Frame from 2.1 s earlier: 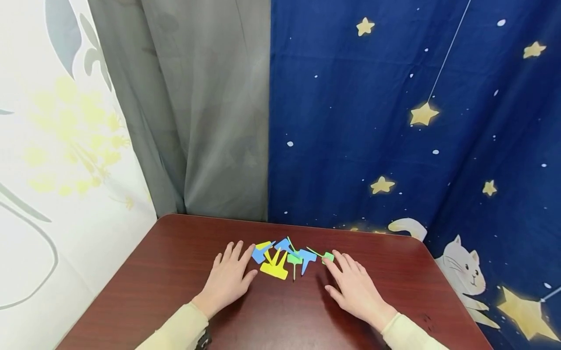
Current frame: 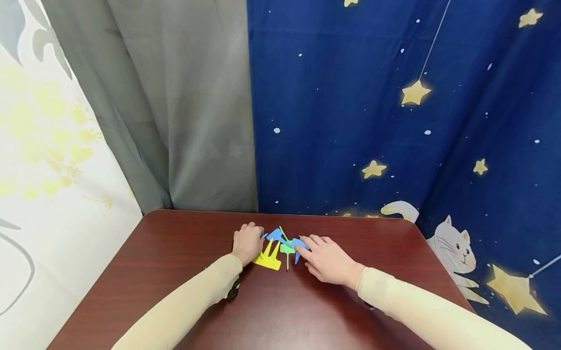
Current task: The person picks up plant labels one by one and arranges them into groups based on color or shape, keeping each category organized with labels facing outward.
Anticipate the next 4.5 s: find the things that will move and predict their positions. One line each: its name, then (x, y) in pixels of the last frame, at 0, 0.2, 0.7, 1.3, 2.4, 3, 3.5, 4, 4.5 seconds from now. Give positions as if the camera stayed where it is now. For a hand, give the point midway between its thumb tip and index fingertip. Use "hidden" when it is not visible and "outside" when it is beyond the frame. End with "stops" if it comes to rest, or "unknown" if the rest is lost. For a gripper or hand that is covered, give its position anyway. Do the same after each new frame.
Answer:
blue T-shaped plant label: (264, 235) hidden hidden hidden (193, 255) (185, 265) stops
left hand: (259, 239) (257, 238) (255, 240) (225, 238) (179, 261) (169, 278) (177, 280) stops

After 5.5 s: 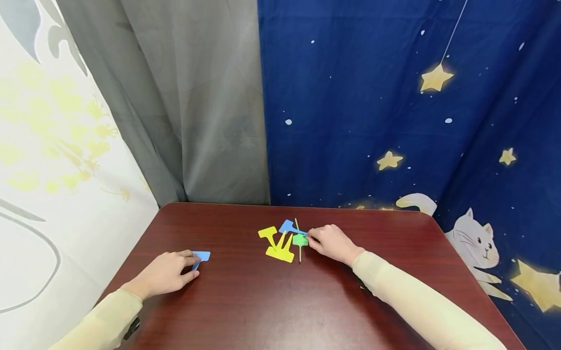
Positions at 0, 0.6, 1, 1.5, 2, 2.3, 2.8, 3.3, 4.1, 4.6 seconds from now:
blue T-shaped plant label: (309, 236) (306, 234) (294, 229) (265, 240) (248, 256) (240, 260) (237, 260) (230, 260) (218, 262) (215, 261)
right hand: (304, 242) (305, 241) (292, 236) (270, 242) (248, 252) (238, 257) (233, 257) (225, 261) (214, 263) (211, 263)

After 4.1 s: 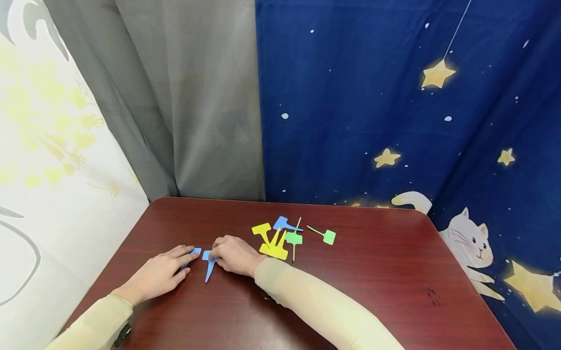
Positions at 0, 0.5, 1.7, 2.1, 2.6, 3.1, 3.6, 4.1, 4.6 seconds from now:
left hand: (188, 262) (189, 263) (202, 266) stops
right hand: (205, 261) (203, 261) (249, 234) (271, 230) (284, 230) (286, 231) (287, 224) (284, 223) (275, 229)

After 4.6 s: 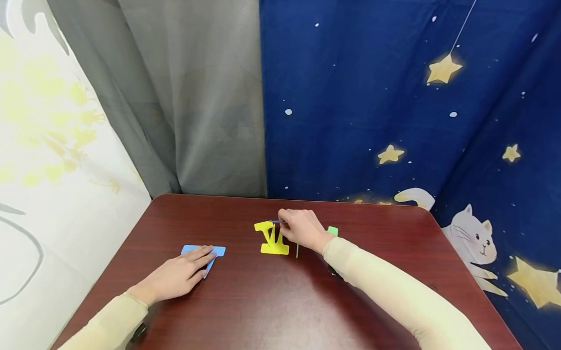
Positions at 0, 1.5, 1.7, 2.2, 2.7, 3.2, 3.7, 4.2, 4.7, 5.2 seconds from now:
blue T-shaped plant label: (277, 222) (236, 248) (233, 249) (234, 255) (233, 255) (232, 254) (232, 255) (237, 255) stops
yellow T-shaped plant label: (270, 246) (270, 246) (270, 246) (270, 246) (270, 246) (270, 246) (270, 246) (270, 246) (270, 246) (269, 235)
left hand: (205, 263) (206, 261) (206, 261) (207, 261) (207, 261) (207, 261) (210, 256) (221, 262) (227, 263) (227, 264)
right hand: (278, 226) (237, 250) (231, 253) (229, 257) (231, 255) (230, 255) (231, 249) (254, 235) (269, 228) (271, 230)

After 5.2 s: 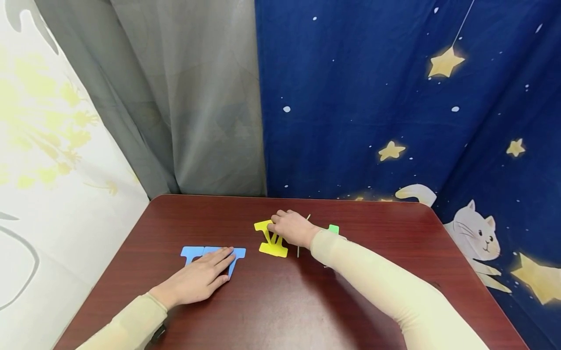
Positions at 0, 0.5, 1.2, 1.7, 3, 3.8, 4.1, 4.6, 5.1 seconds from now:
yellow T-shaped plant label: (268, 245) (266, 238) (295, 214) hidden (259, 253) (258, 257) (256, 257) (256, 261) (255, 263)
yellow T-shaped plant label: (279, 248) (274, 243) (280, 233) stops
right hand: (271, 231) (275, 228) (288, 208) (282, 211) (256, 258) (253, 275) (251, 272) (254, 264) (253, 266)

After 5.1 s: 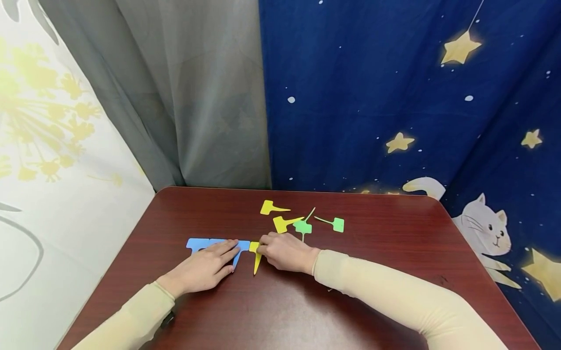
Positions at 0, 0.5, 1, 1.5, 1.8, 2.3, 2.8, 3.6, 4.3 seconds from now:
yellow T-shaped plant label: (271, 208) (271, 208) (271, 208) (271, 208) (271, 208) (271, 208) (272, 206) (284, 201) hidden
right hand: (256, 255) (256, 254) (265, 225) (283, 209) (281, 211) (280, 214) (280, 208) (286, 205) (285, 229)

